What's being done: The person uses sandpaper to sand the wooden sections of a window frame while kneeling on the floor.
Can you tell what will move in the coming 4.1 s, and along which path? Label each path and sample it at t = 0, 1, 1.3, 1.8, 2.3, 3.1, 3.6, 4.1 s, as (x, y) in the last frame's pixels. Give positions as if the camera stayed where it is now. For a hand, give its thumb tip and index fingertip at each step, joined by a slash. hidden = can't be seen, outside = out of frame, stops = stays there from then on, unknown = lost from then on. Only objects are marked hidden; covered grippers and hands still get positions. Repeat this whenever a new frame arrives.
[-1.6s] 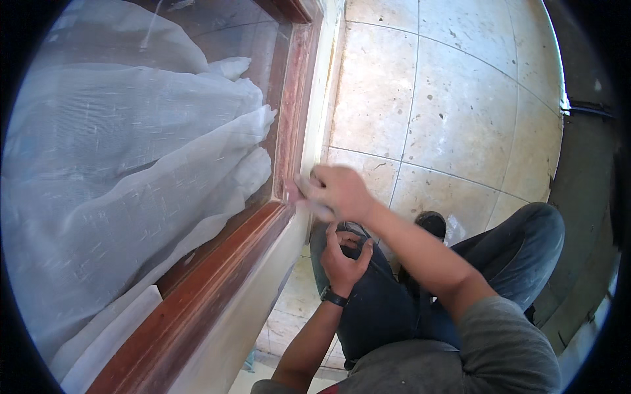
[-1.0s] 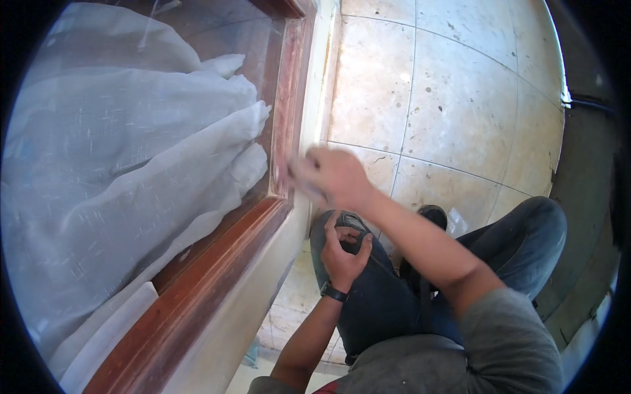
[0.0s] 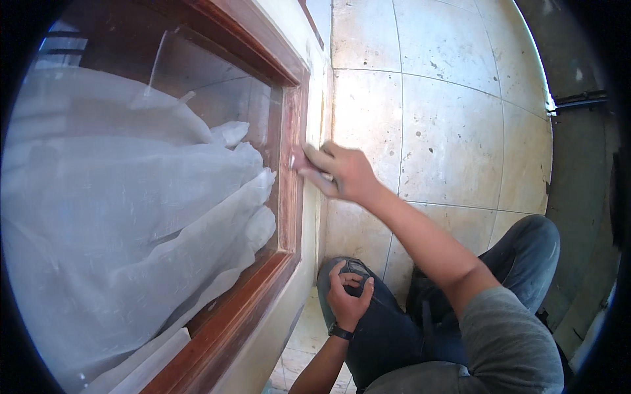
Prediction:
folded reddish-brown sandpaper: (304, 163) (303, 101) (357, 195) (605, 188) (604, 229) (594, 241) (552, 197) (401, 250)
left hand: (367, 280)/(340, 262) (367, 278)/(345, 265) (361, 271)/(339, 258) (348, 153)/(297, 116) (339, 164)/(307, 119) (332, 130)/(289, 97) (328, 231)/(287, 210) (398, 304)/(374, 243)
right hand: (299, 162)/(295, 138) (297, 120)/(301, 102) (351, 192)/(352, 179) (607, 189)/(599, 172) unknown

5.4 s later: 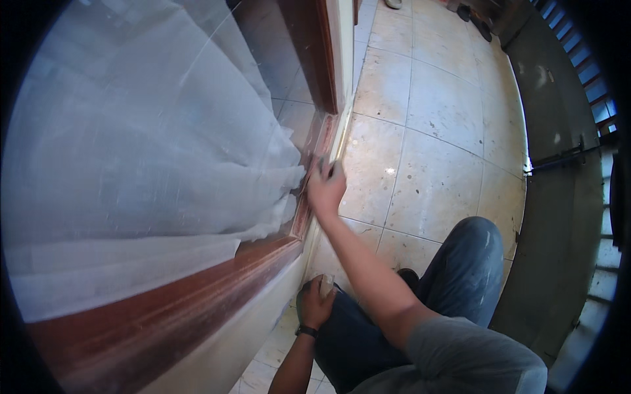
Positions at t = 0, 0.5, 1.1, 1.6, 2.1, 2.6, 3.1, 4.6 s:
folded reddish-brown sandpaper: (321, 167) (338, 124) (335, 142) (339, 176) (327, 166) (323, 156) (308, 198) (309, 204)
right hand: (318, 149)/(325, 166) (328, 124)/(335, 142) (327, 125)/(333, 136) (332, 162)/(336, 170) (323, 161)/(332, 161) (316, 160)/(320, 162) (307, 181)/(310, 177) (301, 218)/(312, 223)

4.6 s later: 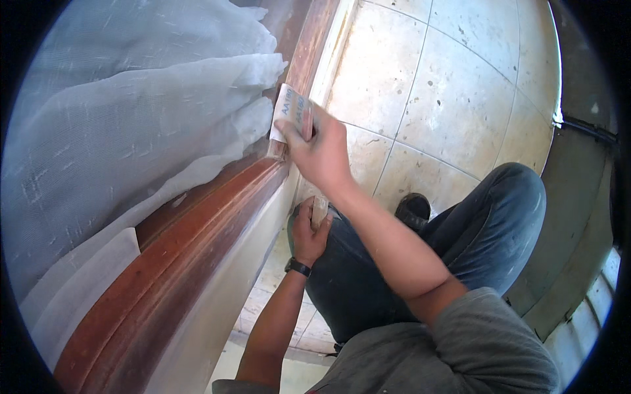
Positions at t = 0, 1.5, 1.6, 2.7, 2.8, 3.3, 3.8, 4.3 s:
folded reddish-brown sandpaper: (292, 112) (333, 7) (326, 14) (349, 211) (344, 217) (338, 263) (335, 251) (326, 255)
small pale sanding block: (319, 211) (319, 210) (314, 209) (333, 211) (327, 227) (317, 268) (317, 257) (309, 261)
left hand: (328, 217)/(314, 199) (326, 215)/(316, 200) (321, 216)/(311, 200) (349, 217)/(352, 212) (338, 228)/(340, 222) (327, 267)/(324, 263) (329, 257)/(326, 252) (319, 260)/(318, 254)
right hand: (280, 132)/(297, 137) (317, 12)/(324, 27) (310, 22)/(319, 39) (362, 250)/(364, 217) (363, 239)/(365, 197) (425, 249)/(435, 208) (299, 192)/(276, 156) (331, 84)/(297, 72)

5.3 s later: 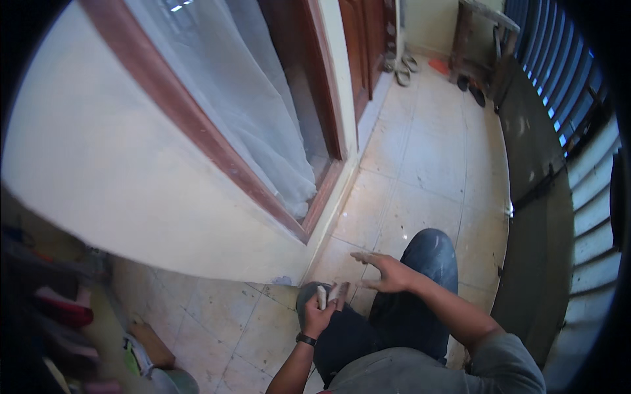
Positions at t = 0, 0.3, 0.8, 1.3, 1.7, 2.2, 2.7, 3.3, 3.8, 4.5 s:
folded reddish-brown sandpaper: (338, 294) (373, 286) (363, 253) hidden hidden hidden hidden hidden hidden hidden
small pale sanding block: (321, 297) (340, 290) (320, 236) hidden hidden hidden hidden hidden hidden hidden
left hand: (332, 298)/(327, 293) (353, 295)/(350, 292) (346, 249)/(342, 253) unknown
right hand: (356, 283)/(351, 248) (366, 292)/(366, 270) (367, 269)/(373, 245) unknown

